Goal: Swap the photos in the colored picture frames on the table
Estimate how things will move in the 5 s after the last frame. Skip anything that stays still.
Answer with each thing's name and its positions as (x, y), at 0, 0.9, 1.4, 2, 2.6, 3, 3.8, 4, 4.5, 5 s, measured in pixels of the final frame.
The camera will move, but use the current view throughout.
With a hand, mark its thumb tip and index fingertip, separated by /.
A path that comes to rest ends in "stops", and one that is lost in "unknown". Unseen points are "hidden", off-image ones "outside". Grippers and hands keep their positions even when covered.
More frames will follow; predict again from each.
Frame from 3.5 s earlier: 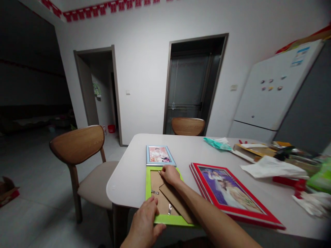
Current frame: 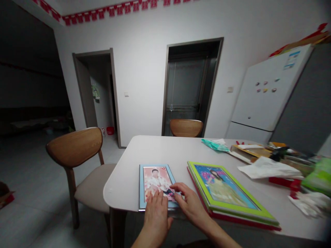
light blue picture frame: (158, 185) (159, 186) (159, 187) (159, 187) (160, 190) (161, 191) (162, 191) (160, 189) stops
brown backing board with stand: hidden (160, 185) (159, 186) (159, 186) (159, 189) (159, 190) (161, 190) (160, 188) (162, 181) (129, 184)
left hand: (167, 219)/(168, 198) (149, 208)/(141, 191) (149, 211)/(149, 205) (148, 212)/(149, 207) (150, 218)/(150, 210) (151, 219)/(152, 211) (150, 218)/(151, 210) (150, 217)/(151, 209) (152, 198)/(149, 184) (120, 187)/(119, 181)
right hand: (176, 195)/(169, 190) (168, 199)/(162, 188) (164, 196)/(160, 195) (151, 187)/(149, 187) (157, 173)/(156, 175) (159, 174)/(156, 171) (170, 181)/(167, 180) (163, 198)/(163, 193) (169, 190)/(164, 183) (177, 191)/(175, 181)

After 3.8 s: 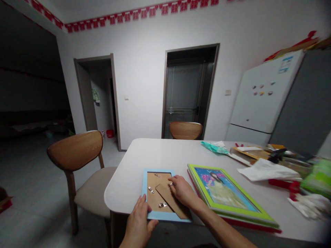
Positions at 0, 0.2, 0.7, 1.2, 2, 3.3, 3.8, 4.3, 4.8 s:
light blue picture frame: (162, 194) (161, 191) (164, 193) (163, 191) (169, 188) (166, 194) stops
brown backing board with stand: (161, 192) (161, 190) (163, 183) (130, 186) (129, 189) stops
pink portrait photo with cream paper insert: hidden hidden hidden (163, 190) (164, 179) (145, 191) (144, 191) (152, 177) (170, 188)
left hand: (151, 220)/(152, 212) (152, 220)/(152, 212) (153, 200)/(149, 186) (121, 189)/(120, 184) (170, 200)/(170, 181) (135, 194)/(134, 193) (136, 197)/(137, 193) (143, 190)/(144, 182) (157, 213)/(153, 193)
right hand: (170, 184)/(168, 182) (164, 200)/(164, 196) (170, 193)/(165, 185) (178, 193)/(176, 183) (178, 181)/(178, 165) (161, 196)/(156, 190) (161, 195)/(154, 190) (160, 187)/(157, 176) (184, 186)/(181, 174)

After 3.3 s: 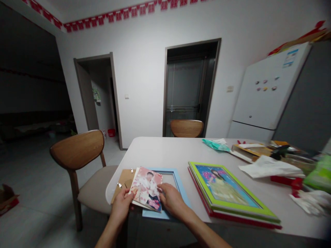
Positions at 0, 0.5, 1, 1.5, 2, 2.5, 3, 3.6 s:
brown backing board with stand: (126, 185) (126, 185) (126, 185) (126, 185) (126, 185) (126, 185) (131, 185) (166, 191)
pink portrait photo with cream paper insert: (146, 189) (145, 189) (152, 175) (171, 186) (165, 188) (164, 190) (167, 191) hidden
left hand: (136, 192)/(135, 191) (137, 195)/(138, 192) (143, 189)/(145, 181) (157, 211)/(154, 191) (158, 217)/(159, 209) (140, 215)/(142, 195) (122, 205)/(122, 193) (164, 211)/(166, 202)
right hand: (162, 194)/(156, 188) (161, 193)/(155, 188) (160, 185)/(157, 174) (184, 184)/(181, 172) (177, 185)/(173, 178) (173, 189)/(170, 183) (138, 198)/(135, 190) (185, 201)/(178, 194)

